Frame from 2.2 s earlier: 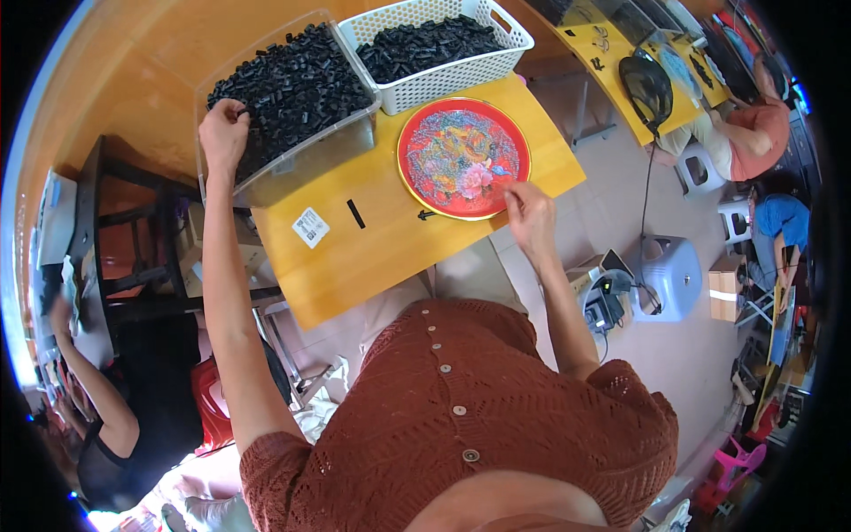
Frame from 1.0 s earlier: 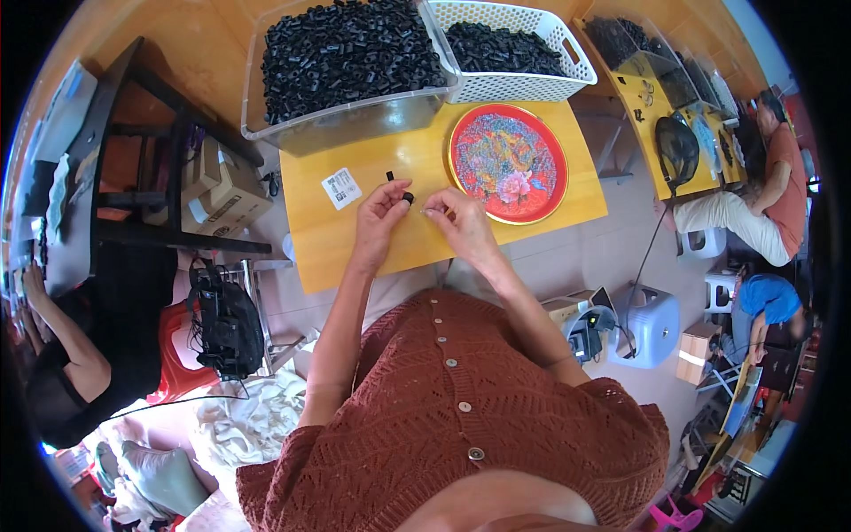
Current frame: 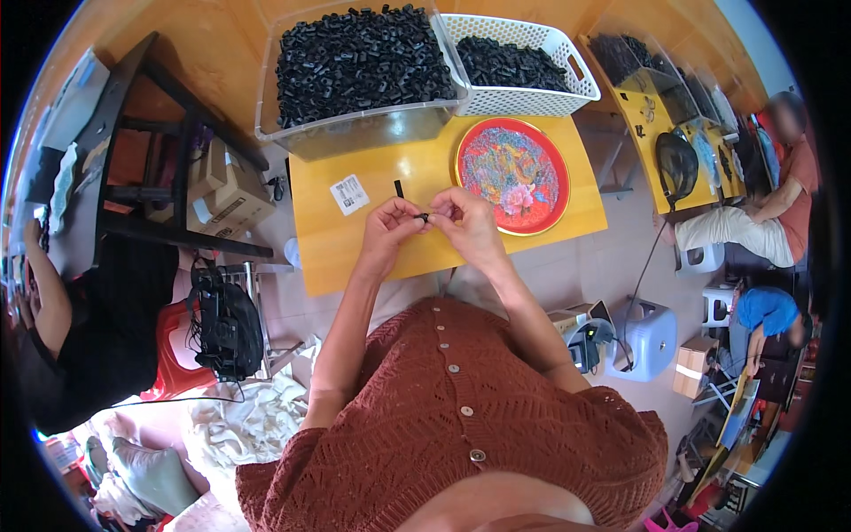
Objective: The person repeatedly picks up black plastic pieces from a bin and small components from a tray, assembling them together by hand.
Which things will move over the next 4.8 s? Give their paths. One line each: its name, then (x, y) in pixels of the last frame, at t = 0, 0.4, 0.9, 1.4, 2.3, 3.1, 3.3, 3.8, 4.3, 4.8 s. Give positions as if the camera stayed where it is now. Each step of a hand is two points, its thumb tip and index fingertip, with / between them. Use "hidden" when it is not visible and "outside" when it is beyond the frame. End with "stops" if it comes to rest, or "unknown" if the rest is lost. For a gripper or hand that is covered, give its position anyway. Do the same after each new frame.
small black plastic piece: (423, 217) (423, 216) (411, 211) (413, 211) (412, 211) (406, 209) (404, 204) (408, 208) stops
left hand: (420, 221)/(417, 211) (424, 223)/(425, 210) (414, 220)/(413, 209) (417, 220)/(415, 210) (414, 219)/(412, 209) (407, 215)/(407, 206) stops
right hand: (435, 215)/(439, 211) (430, 214)/(434, 210) (450, 91)/(450, 85) (395, 44)/(384, 38) (423, 79)/(417, 76) (451, 158)/(445, 152) (439, 197)/(435, 192) (424, 202)/(421, 197) stops

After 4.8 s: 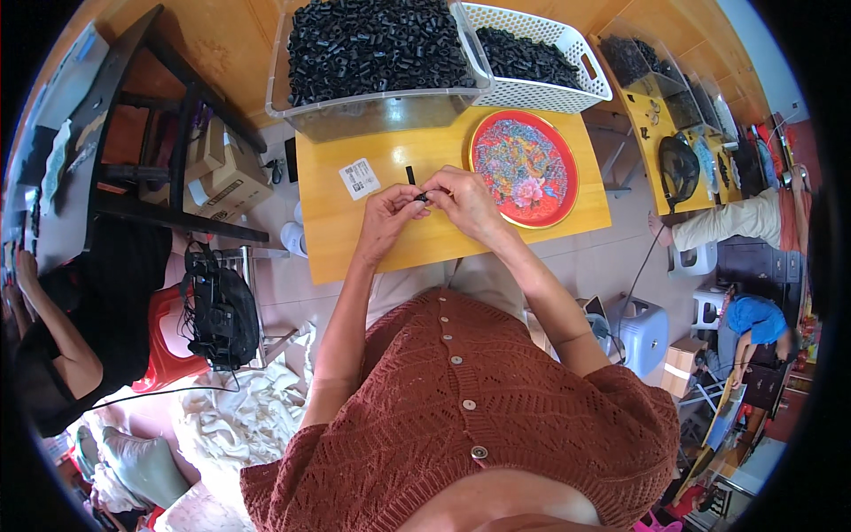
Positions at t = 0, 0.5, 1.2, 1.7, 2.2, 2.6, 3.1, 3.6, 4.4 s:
left hand: (420, 202)/(423, 193) (422, 204)/(426, 199) (424, 200)/(424, 200) (419, 196)/(422, 198) (412, 195)/(418, 194) (416, 188)/(419, 190) (413, 200)/(413, 208) (423, 198)/(422, 202) (368, 56)/(374, 48)
right hand: (433, 194)/(429, 188) (436, 196)/(434, 192) (433, 196)/(433, 192) (425, 206)/(426, 192) (423, 207)/(419, 191) (427, 206)/(417, 176) (424, 216)/(411, 191) (509, 112)/(511, 87) (558, 199)/(556, 193)

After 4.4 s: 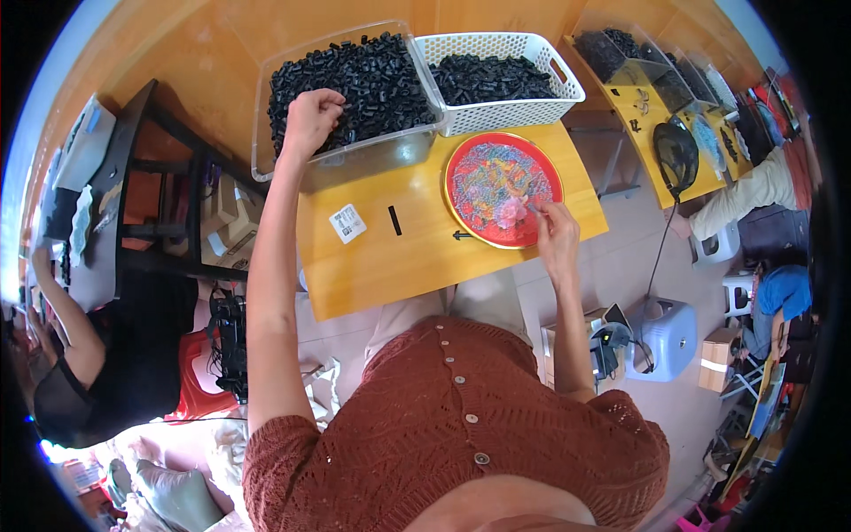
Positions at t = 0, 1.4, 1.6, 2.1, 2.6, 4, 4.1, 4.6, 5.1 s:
small black plastic piece: hidden (384, 244) (390, 243) (405, 242) (412, 249) (407, 240) stops
small black plastic piece: hidden hidden hidden hidden hidden hidden hidden (394, 94) (413, 218)
tiny metal spring: hidden (480, 219) (430, 241) (409, 243) (417, 249) hidden hidden hidden hidden
left hand: (337, 108)/(342, 99) (385, 248)/(383, 241) (392, 247)/(388, 243) (411, 246)/(407, 241) (419, 252)/(416, 246) (410, 248)/(408, 243) stops
right hand: (542, 213)/(540, 207) (491, 223)/(491, 217) (440, 242)/(441, 236) (417, 243)/(417, 237) (425, 250)/(430, 244) (410, 107)/(404, 105) (414, 108)/(408, 107) (399, 96)/(390, 97) (415, 221)/(409, 216)

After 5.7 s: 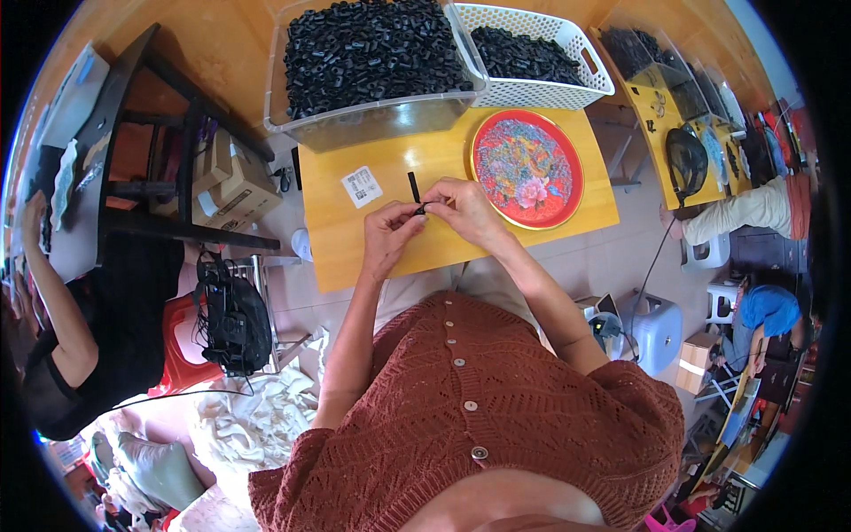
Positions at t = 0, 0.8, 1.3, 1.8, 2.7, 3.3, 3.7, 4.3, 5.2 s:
small black plastic piece: (419, 211) (421, 214) (420, 215) (419, 203) (491, 117) hidden hidden hidden hidden
left hand: (423, 218)/(423, 209) (423, 221)/(426, 214) (420, 221)/(424, 217) (419, 208)/(423, 208) (393, 199)/(397, 193) (376, 64)/(382, 54) (379, 80)/(381, 79) (389, 169)/(372, 159) (409, 221)/(409, 208)
right hand: (430, 207)/(427, 200) (433, 210)/(431, 206) (432, 211)/(432, 208) (430, 208)/(429, 199) (498, 132)/(499, 106) (515, 199)/(517, 182) (522, 218)/(520, 206) (537, 191)/(534, 184) (526, 191)/(527, 189)

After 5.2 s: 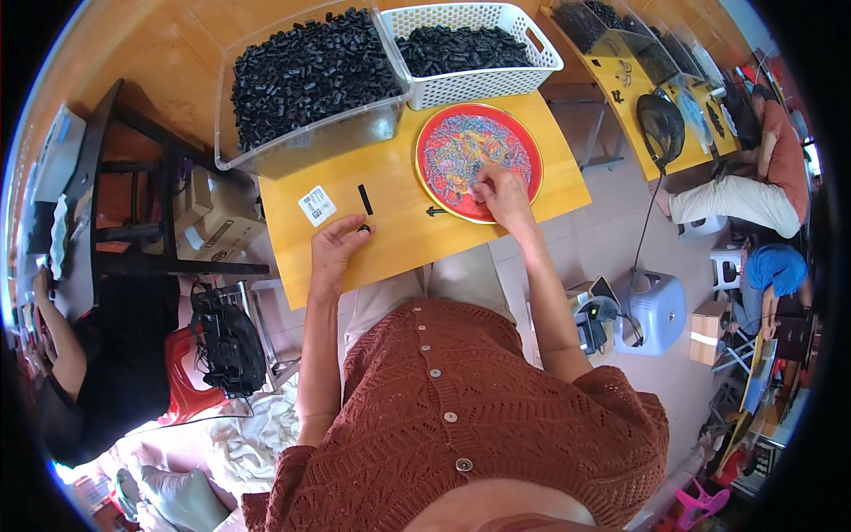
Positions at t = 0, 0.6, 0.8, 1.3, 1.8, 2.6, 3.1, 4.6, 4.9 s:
tiny metal spring: hidden hidden hidden (486, 195) (370, 225) hidden hidden hidden hidden
right hand: (483, 185)/(484, 182) (498, 175)/(492, 167) (508, 171)/(505, 164) (492, 192)/(493, 183) (376, 223)/(378, 215) (376, 224)/(373, 219) (386, 67)/(386, 68) (366, 214)/(360, 208) (366, 213)/(360, 209)

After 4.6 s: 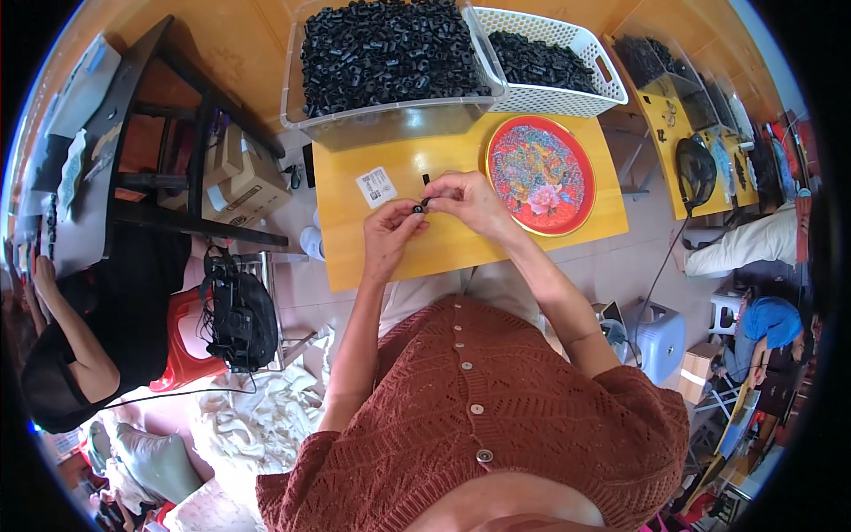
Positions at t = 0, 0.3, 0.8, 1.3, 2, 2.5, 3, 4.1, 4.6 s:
small black plastic piece: hidden hidden hidden hidden hidden hidden hidden (450, 90) (448, 240)
left hand: (418, 214)/(419, 204) (420, 214)/(421, 204) (423, 217)/(425, 209) (425, 218)/(428, 214) (422, 213)/(424, 212) (415, 204)/(418, 203) (416, 206)/(417, 202) (417, 208)/(421, 205) (442, 242)/(448, 236)
right hand: (431, 204)/(426, 197) (431, 203)/(425, 198) (432, 206)/(428, 203) (437, 206)/(434, 203) (432, 220)/(428, 207) (425, 217)/(420, 207) (564, 80)/(576, 50) (452, 107)/(447, 86) (449, 248)/(449, 235)

